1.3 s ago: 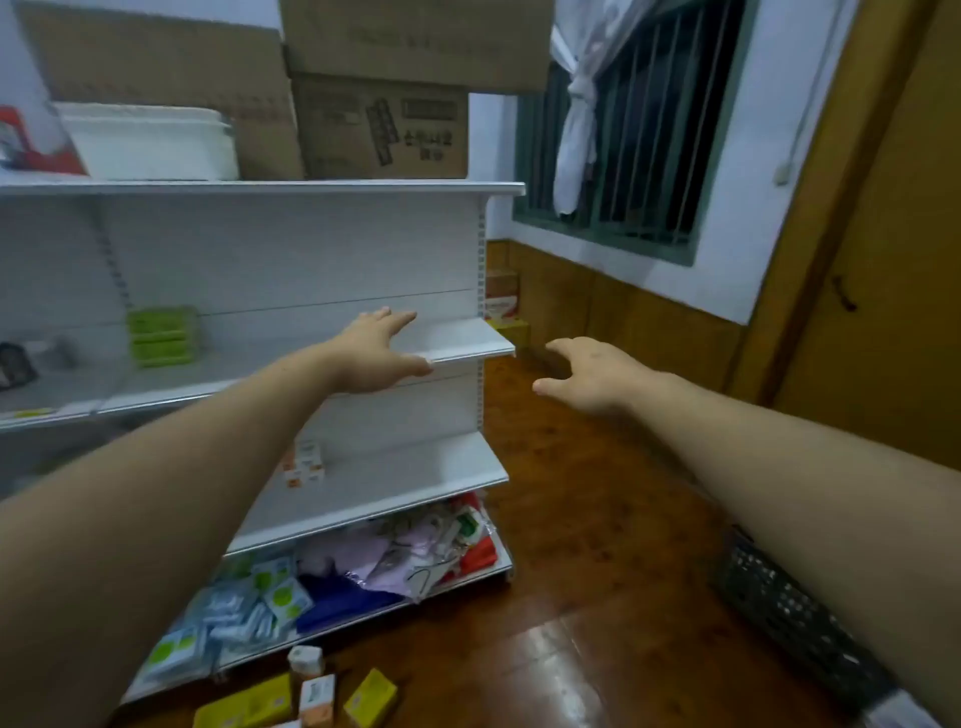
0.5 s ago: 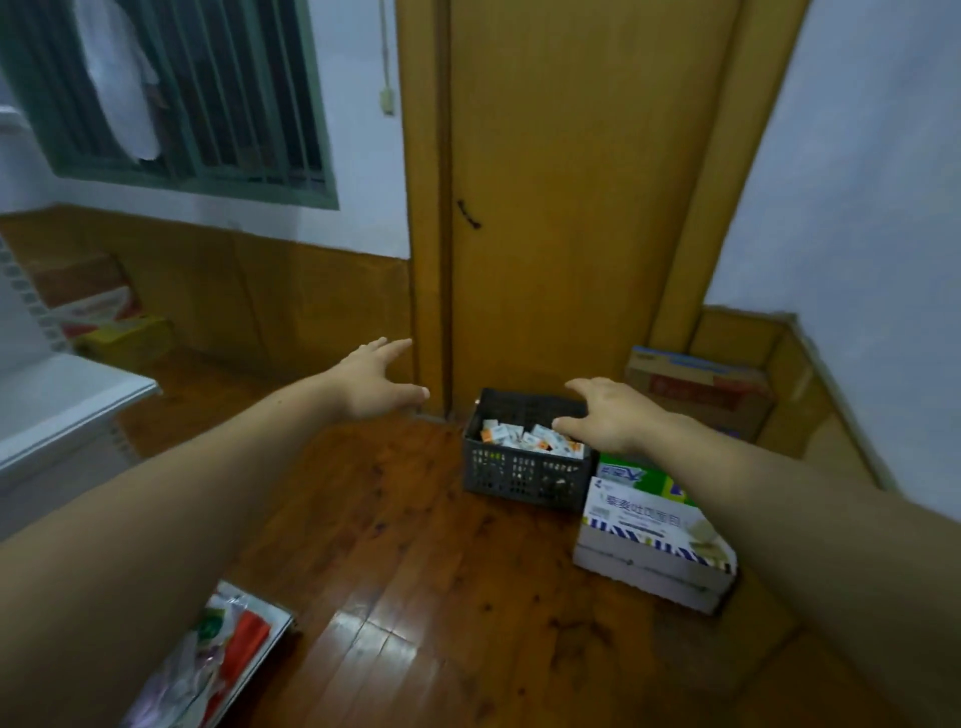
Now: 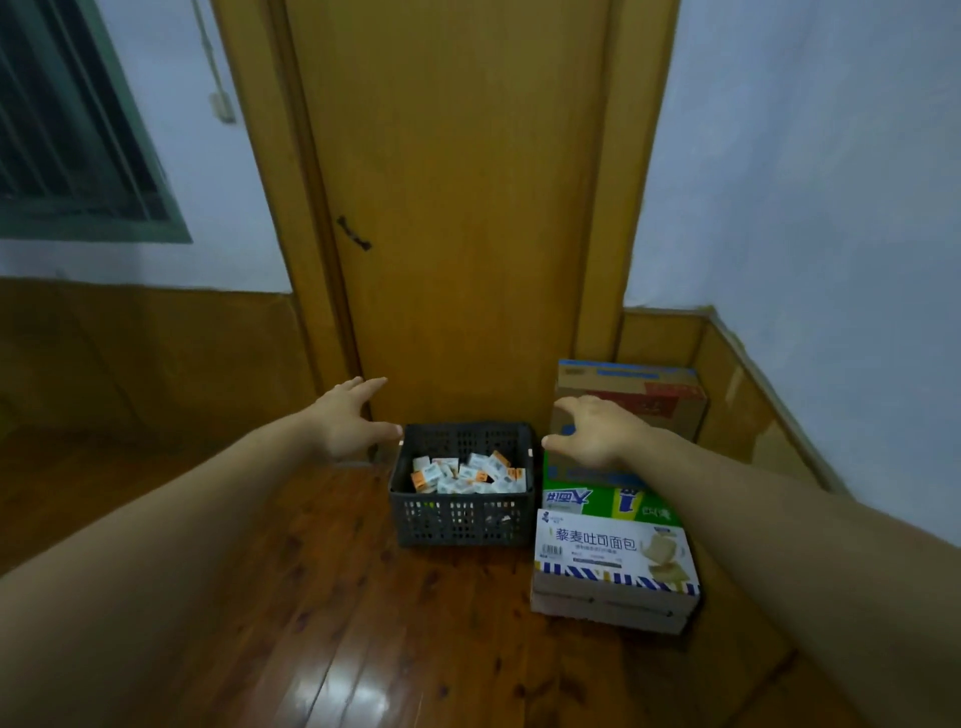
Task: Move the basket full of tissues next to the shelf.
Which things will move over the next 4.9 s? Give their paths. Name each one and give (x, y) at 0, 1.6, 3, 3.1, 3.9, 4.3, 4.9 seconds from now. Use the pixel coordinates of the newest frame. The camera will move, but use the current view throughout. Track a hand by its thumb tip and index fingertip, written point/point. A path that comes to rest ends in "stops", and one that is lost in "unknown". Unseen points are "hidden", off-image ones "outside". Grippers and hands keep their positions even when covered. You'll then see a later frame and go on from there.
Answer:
dark plastic basket: (464, 485) (464, 485) (463, 490) (459, 493) (404, 461) (360, 435) (245, 546)
white and orange tissue pack: (426, 477) (426, 477) (426, 475) (423, 477) (352, 458) (291, 442) (116, 603)
white and orange tissue pack: hidden (453, 409) (453, 485) (450, 488) (396, 456) (349, 428) (226, 567)
white and orange tissue pack: hidden (449, 421) (447, 506) (444, 509) (392, 478) (348, 451) (220, 607)
white and orange tissue pack: hidden (472, 402) (481, 484) (479, 486) (429, 443) (387, 407) (285, 516)
yellow tissue pack: hidden (446, 396) (444, 461) (441, 463) (378, 431) (322, 403) (168, 542)
left hand: (405, 423)/(386, 371) (431, 366)/(421, 356) unknown
right hand: (538, 436)/(555, 397) (503, 372)/(516, 366) (527, 476)/(539, 471) (525, 477)/(536, 474) unknown

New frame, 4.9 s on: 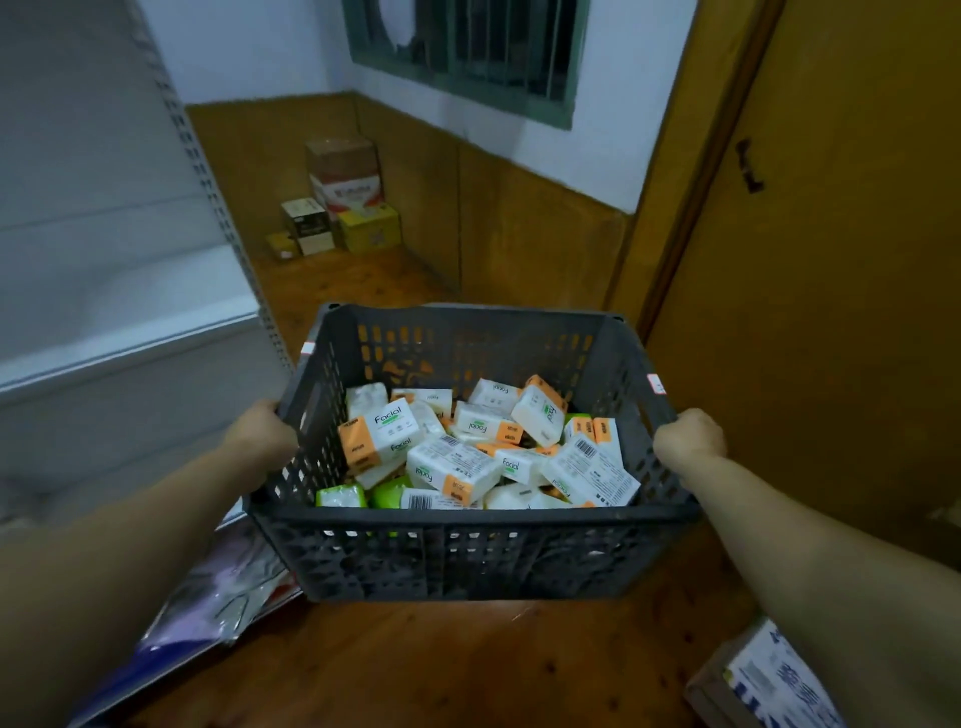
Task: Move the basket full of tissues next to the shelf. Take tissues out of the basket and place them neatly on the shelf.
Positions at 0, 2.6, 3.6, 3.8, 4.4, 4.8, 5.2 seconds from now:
dark plastic basket: (475, 450) (363, 628) stops
white and orange tissue pack: (378, 432) (296, 654) (296, 654) (296, 654) (296, 654) (309, 655) (300, 595)
white and orange tissue pack: (452, 468) (361, 649) stops
white and orange tissue pack: (432, 500) (367, 692) stops
white and orange tissue pack: (518, 461) (393, 615) stops
yellow tissue pack: (425, 419) (331, 630) stops
left hand: (283, 438)/(294, 421) (217, 684)/(209, 670) (47, 624)/(63, 579) (83, 620)/(102, 577) (286, 645)/(292, 618) (306, 650)/(309, 642) (286, 600)/(291, 569)
right hand: (665, 434)/(674, 431) (390, 600)/(404, 593) (237, 565)/(268, 565) (243, 575)/(263, 577) (318, 648)/(333, 627) (319, 654)/(332, 632) (315, 588)/(319, 580)

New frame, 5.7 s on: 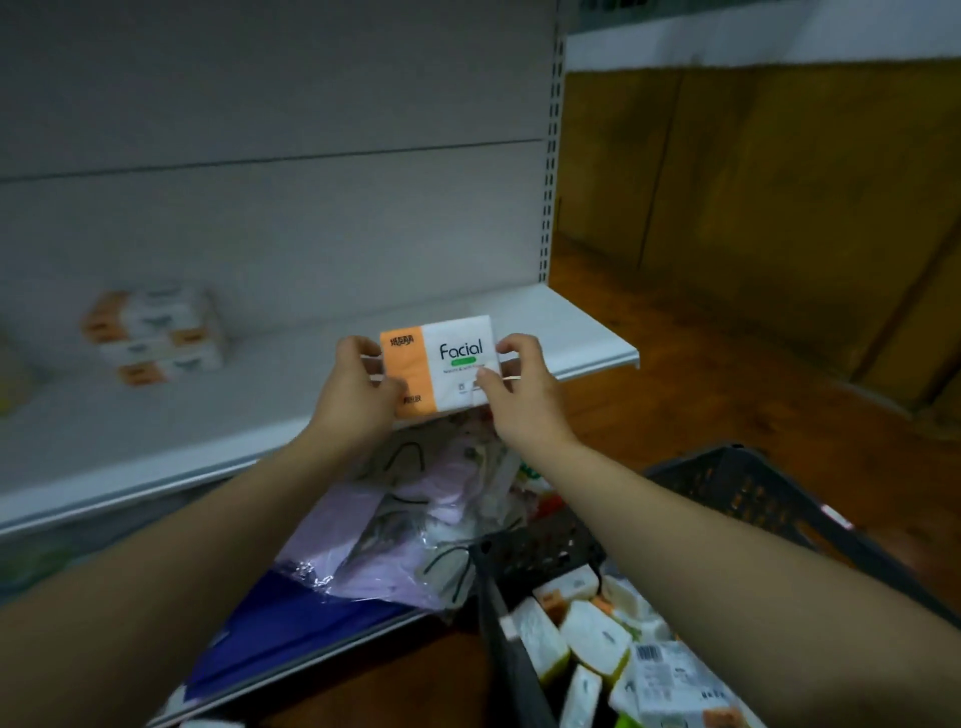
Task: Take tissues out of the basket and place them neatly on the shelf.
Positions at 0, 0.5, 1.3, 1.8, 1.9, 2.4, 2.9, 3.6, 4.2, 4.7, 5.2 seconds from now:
white and orange tissue pack: (440, 366) (229, 412) (157, 387) stops
white and orange tissue pack: (679, 683) (679, 683) (679, 683) (679, 683) (679, 683) (672, 682) (663, 619) (426, 390) (119, 439) (128, 442) (128, 442)
left hand: (392, 380)/(378, 351) (208, 453)/(193, 417) (126, 422)/(118, 416) (375, 474)/(379, 433) (448, 501)/(452, 460) (638, 648)/(615, 599) (645, 599)/(620, 570) (384, 410)/(377, 398) (77, 479)/(83, 464) (232, 445)/(220, 397) (569, 546)/(566, 493)
right hand: (481, 367)/(493, 347) (277, 426)/(259, 392) (200, 416)/(206, 366) (423, 443)/(431, 402) (499, 464)/(503, 420) (676, 664)/(689, 616) (693, 645)/(705, 566) (465, 426)/(460, 409) (193, 451)/(186, 432) (310, 426)/(310, 396) (614, 523)/(615, 497)

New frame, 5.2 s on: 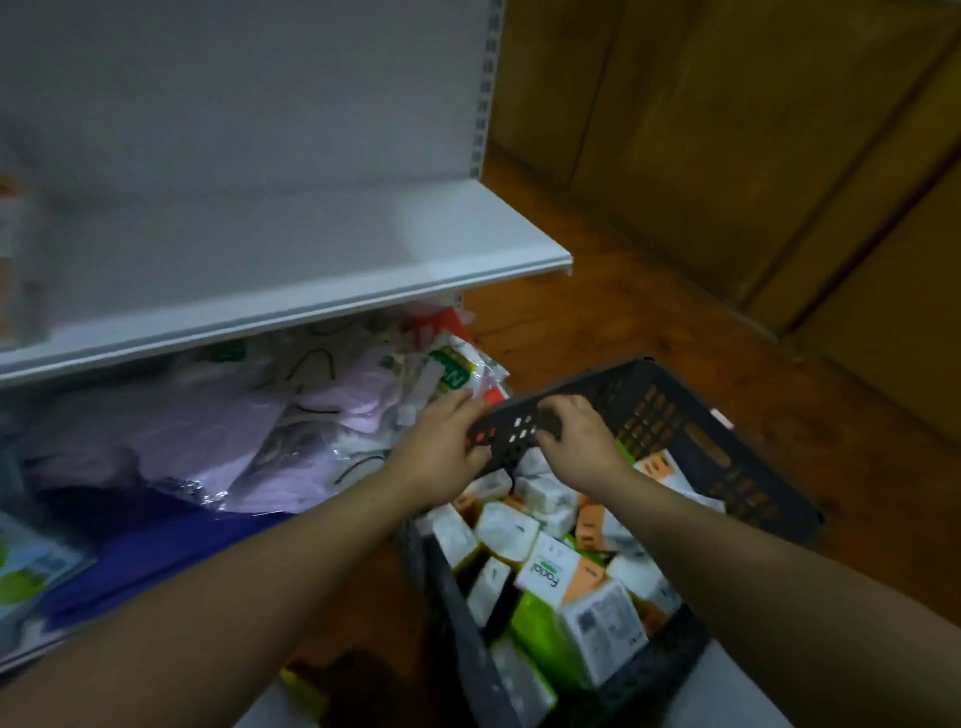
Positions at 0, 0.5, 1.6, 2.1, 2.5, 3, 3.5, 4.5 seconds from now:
white and orange tissue pack: (604, 630) (610, 637) (409, 297) outside outside outside stops
left hand: (489, 448)/(488, 397) (590, 619)/(557, 582) (367, 334)/(364, 305) outside outside outside (347, 335)/(333, 264) (545, 555)/(539, 534)
right hand: (535, 426)/(536, 402) (607, 602)/(599, 567) (440, 346)/(447, 311) (38, 284)/(3, 247) outside (5, 259)/(28, 231) (381, 322)/(383, 289) (576, 581)/(580, 569)

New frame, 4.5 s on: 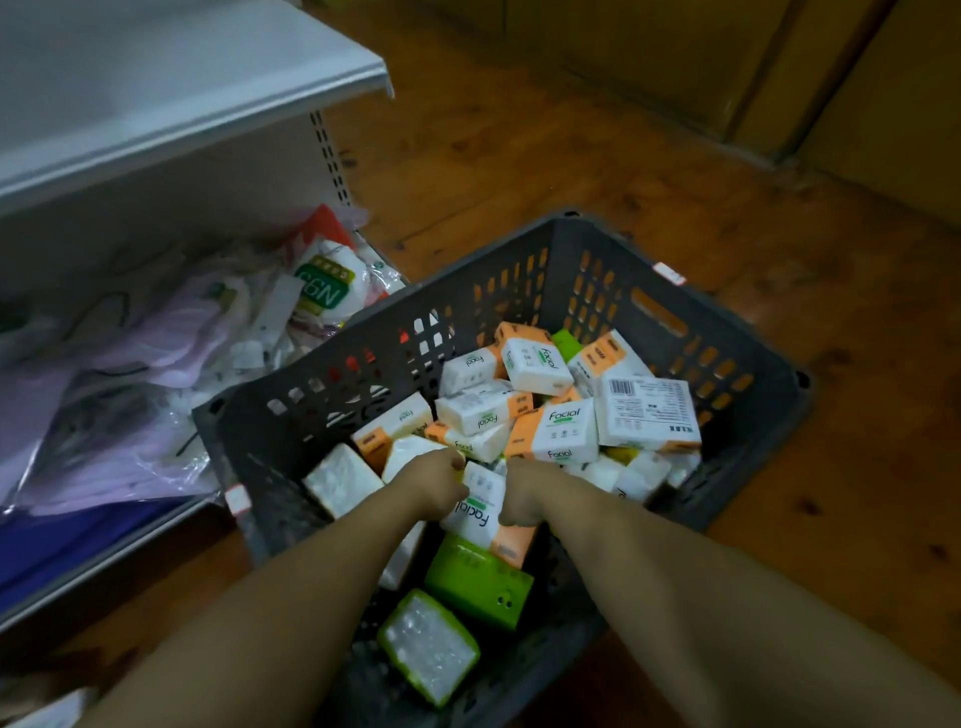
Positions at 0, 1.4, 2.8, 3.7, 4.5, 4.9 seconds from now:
white and orange tissue pack: (488, 513) outside outside stops
white and orange tissue pack: (551, 432) (551, 432) (551, 432) (556, 433) (516, 358) (220, 140)
left hand: (463, 487)/(461, 462) outside outside (529, 427)/(507, 402) (490, 381)/(464, 338) (179, 193)/(134, 129)
right hand: (504, 510)/(512, 494) outside outside (580, 426)/(581, 392) (567, 378)/(552, 349) (295, 201)/(279, 114)

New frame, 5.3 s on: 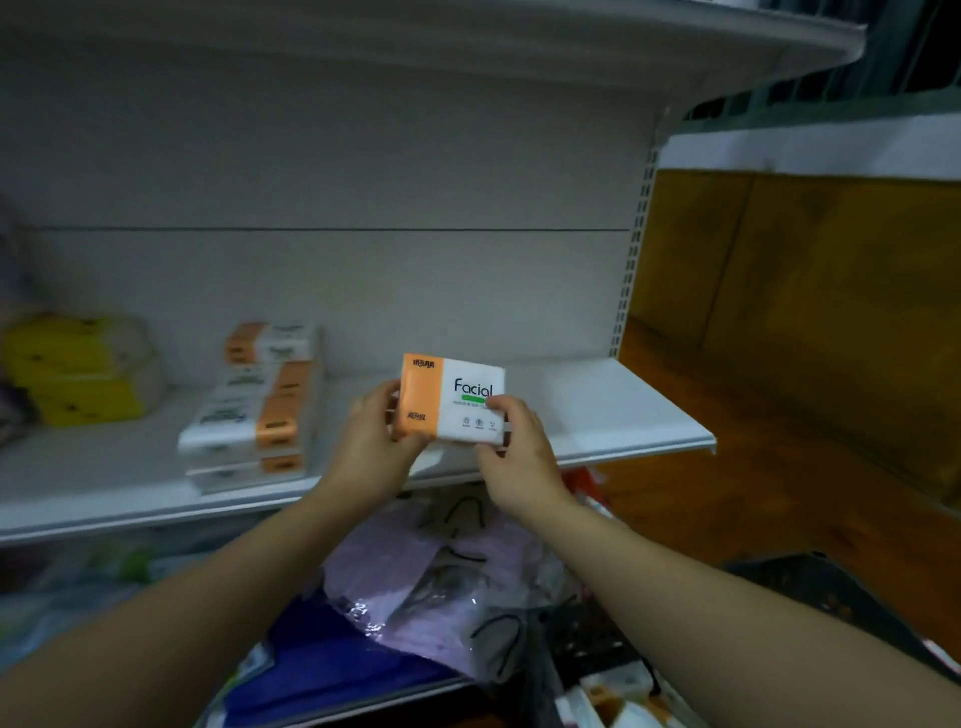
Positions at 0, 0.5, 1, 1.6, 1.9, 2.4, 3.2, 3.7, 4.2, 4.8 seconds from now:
white and orange tissue pack: (452, 399) (222, 374) (220, 365) (257, 380) hidden hidden hidden hidden hidden hidden
yellow tissue pack: outside outside outside outside outside outside (712, 592) (892, 253) outside hidden
left hand: (430, 431)/(415, 388) (204, 390)/(197, 382) (226, 395)/(227, 380) (522, 469)/(510, 406) (654, 645)/(643, 575) outside/(624, 680) (718, 595)/(667, 585) (887, 253)/(793, 235) outside unknown
right hand: (486, 447)/(484, 401) (297, 393)/(282, 371) (282, 396)/(295, 354) (551, 468)/(552, 433) (668, 624)/(666, 584) outside (738, 611)/(747, 598) (913, 232)/(897, 208) outside unknown

